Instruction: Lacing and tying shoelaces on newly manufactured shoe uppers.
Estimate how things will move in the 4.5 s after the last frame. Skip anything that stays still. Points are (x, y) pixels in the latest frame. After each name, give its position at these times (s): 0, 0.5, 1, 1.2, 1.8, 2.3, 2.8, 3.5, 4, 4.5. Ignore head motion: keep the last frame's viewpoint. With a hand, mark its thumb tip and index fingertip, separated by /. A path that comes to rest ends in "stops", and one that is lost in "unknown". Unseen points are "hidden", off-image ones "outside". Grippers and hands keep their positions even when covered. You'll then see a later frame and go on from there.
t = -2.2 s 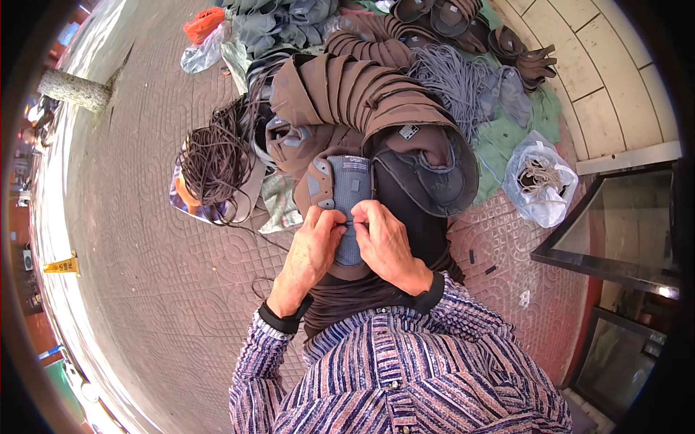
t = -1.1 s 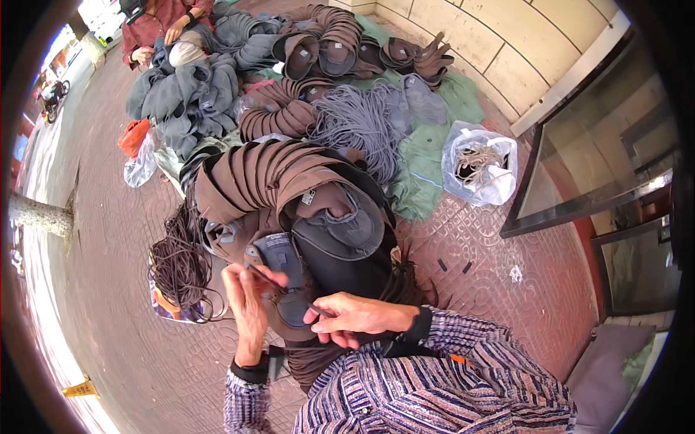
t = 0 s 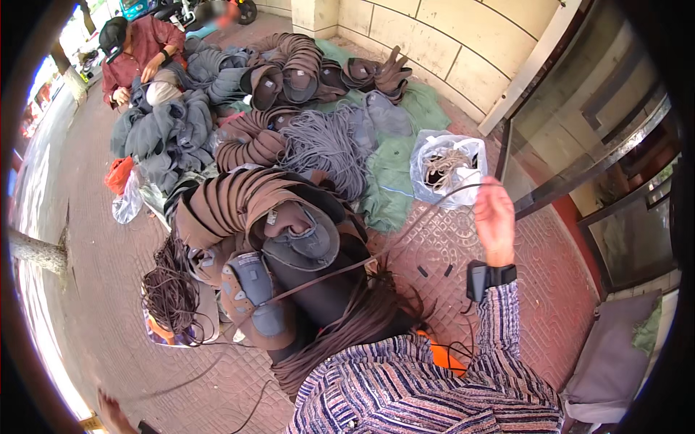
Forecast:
brown shoelace: (266, 303) (272, 298) (282, 296) (283, 299) (284, 294) (289, 295) (264, 284) (247, 305) (261, 306) (264, 306)
left hand: (101, 376)/(99, 367) (251, 291)/(252, 288) (273, 289)/(273, 292) (274, 289)/(276, 297) (278, 294)/(284, 294) (280, 296)/(289, 288) (229, 255)/(230, 254) (240, 305)/(238, 300) (255, 314)/(253, 314) (262, 312)/(259, 313)
right hand: (490, 197)/(478, 186) (291, 290)/(287, 286) (296, 296)/(297, 293) (295, 299)/(293, 293) (291, 294)/(285, 282) (294, 286)/(290, 273) (277, 283)/(272, 270) (258, 307)/(256, 300) (262, 297)/(264, 302) (265, 301)/(269, 306)

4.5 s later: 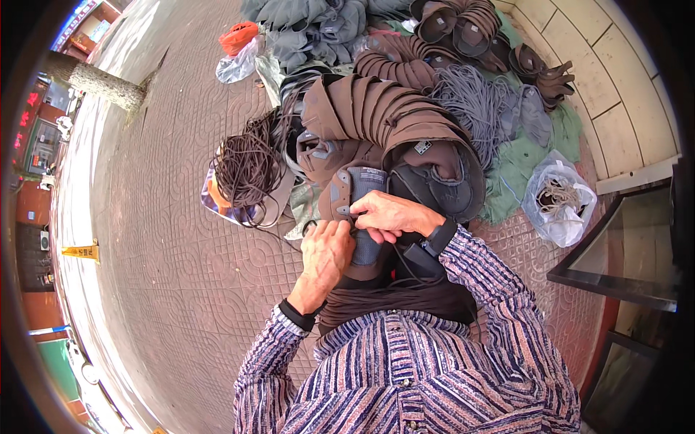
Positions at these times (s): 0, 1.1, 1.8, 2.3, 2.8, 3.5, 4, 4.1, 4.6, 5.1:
brown shoelace: (354, 228) (354, 231) (376, 225) (385, 218) (385, 204) (380, 191) (399, 174) (390, 171) (387, 167) (381, 167)
left hand: (347, 233)/(344, 233) (347, 231)/(339, 236) (336, 217)/(359, 195) (364, 178)/(372, 179) (379, 186)/(387, 191) (369, 239)/(371, 213) (373, 261)/(376, 238) (372, 263)/(376, 239) (348, 228)/(352, 218) (342, 235)/(341, 233)
right hand: (361, 224)/(358, 230) (360, 226)/(359, 230) (397, 163)/(395, 169) (395, 157)/(393, 158) (378, 182)/(374, 178) (392, 155)/(389, 167) outside outside outside outside

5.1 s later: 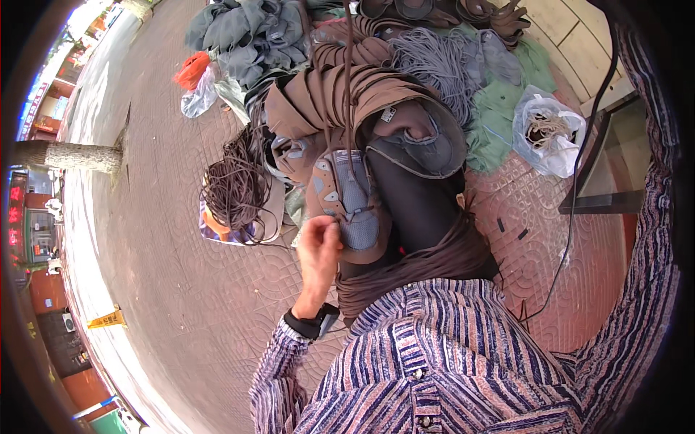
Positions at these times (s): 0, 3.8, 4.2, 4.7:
brown shoelace: (349, 146) (392, 143) (358, 197) (361, 207)
left hand: (338, 225)/(336, 224) (289, 201)/(309, 212) (309, 182)/(313, 181) (354, 194)/(356, 191)

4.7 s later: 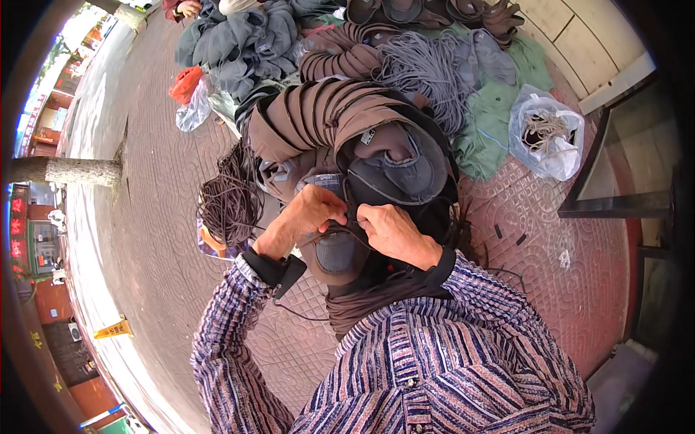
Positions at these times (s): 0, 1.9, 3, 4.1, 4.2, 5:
brown shoelace: (347, 228) (297, 225) (316, 231) (321, 210) (327, 204) (349, 196)
left hand: (339, 215)/(343, 211) (101, 236)/(100, 238) (304, 220)/(301, 220) (308, 221)/(310, 237) (275, 233)/(286, 240) (290, 225)/(286, 205)
right hand: (367, 222)/(364, 220) (354, 228)/(346, 217) (327, 222)/(322, 212) (350, 196)/(347, 185) (401, 185)/(399, 169) (501, 130)/(491, 123)

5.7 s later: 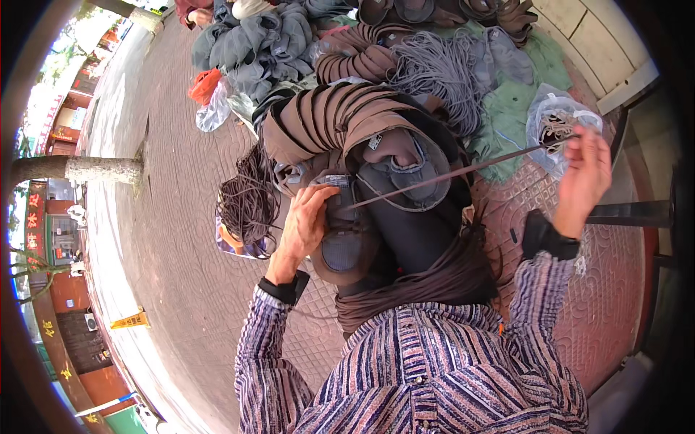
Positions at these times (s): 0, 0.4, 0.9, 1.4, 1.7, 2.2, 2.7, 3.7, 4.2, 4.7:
brown and grey shoe upper: (342, 228) (346, 225) (348, 222) (347, 224) (347, 226) (348, 226) (344, 227) (341, 224) (345, 220) (303, 221)
brown shoelace: (402, 191) (417, 204) (362, 209) (356, 215) (351, 215) (363, 223) (362, 223) (353, 211) (335, 208) (303, 177)
left hand: (323, 208)/(333, 193) (357, 196)/(351, 186) (355, 193)/(354, 199) (354, 198)/(357, 202) (354, 198)/(358, 200) (354, 200)/(357, 204) (353, 204)/(359, 201) (347, 193)/(340, 197) (215, 166)/(216, 174) (277, 144)/(281, 127)
right hand: (590, 135)/(586, 127) (597, 166)/(593, 160) (372, 206)/(374, 199) (366, 208)/(367, 208) (368, 210)/(368, 209) (375, 201)/(372, 196) (379, 204)/(372, 193) (372, 221)/(374, 210) (380, 218)/(382, 213) (178, 129)/(188, 147)

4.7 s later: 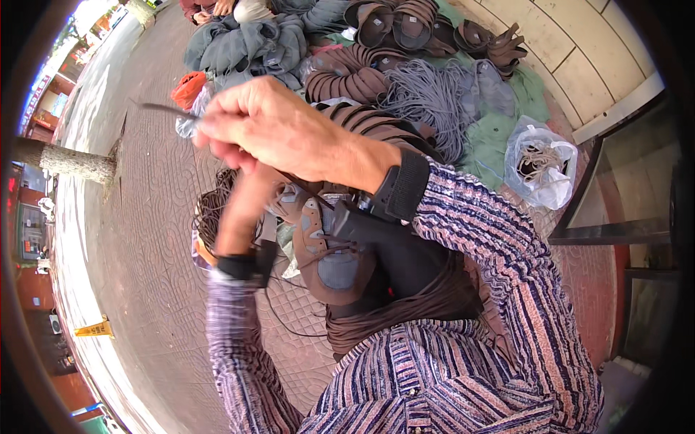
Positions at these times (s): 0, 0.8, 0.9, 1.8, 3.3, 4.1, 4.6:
brown and grey shoe upper: (332, 247) (346, 247) (347, 247) (346, 246) (342, 247) (340, 240) (342, 246)
brown shoelace: (315, 197) (346, 235) (347, 235) (346, 235) (298, 239) (318, 253) (334, 239)
left hand: (279, 158)/(284, 142) (329, 201)/(336, 189) (330, 202)/(337, 189) (336, 222)/(334, 208) (270, 254)/(270, 253) (277, 209)/(279, 199) (311, 220)/(312, 223)
right hand: (195, 128)/(201, 151) (355, 225)/(357, 218) (356, 223)/(359, 217) (365, 220)/(348, 203) (315, 239)/(317, 240) (307, 300)/(302, 289) (330, 214)/(332, 215)

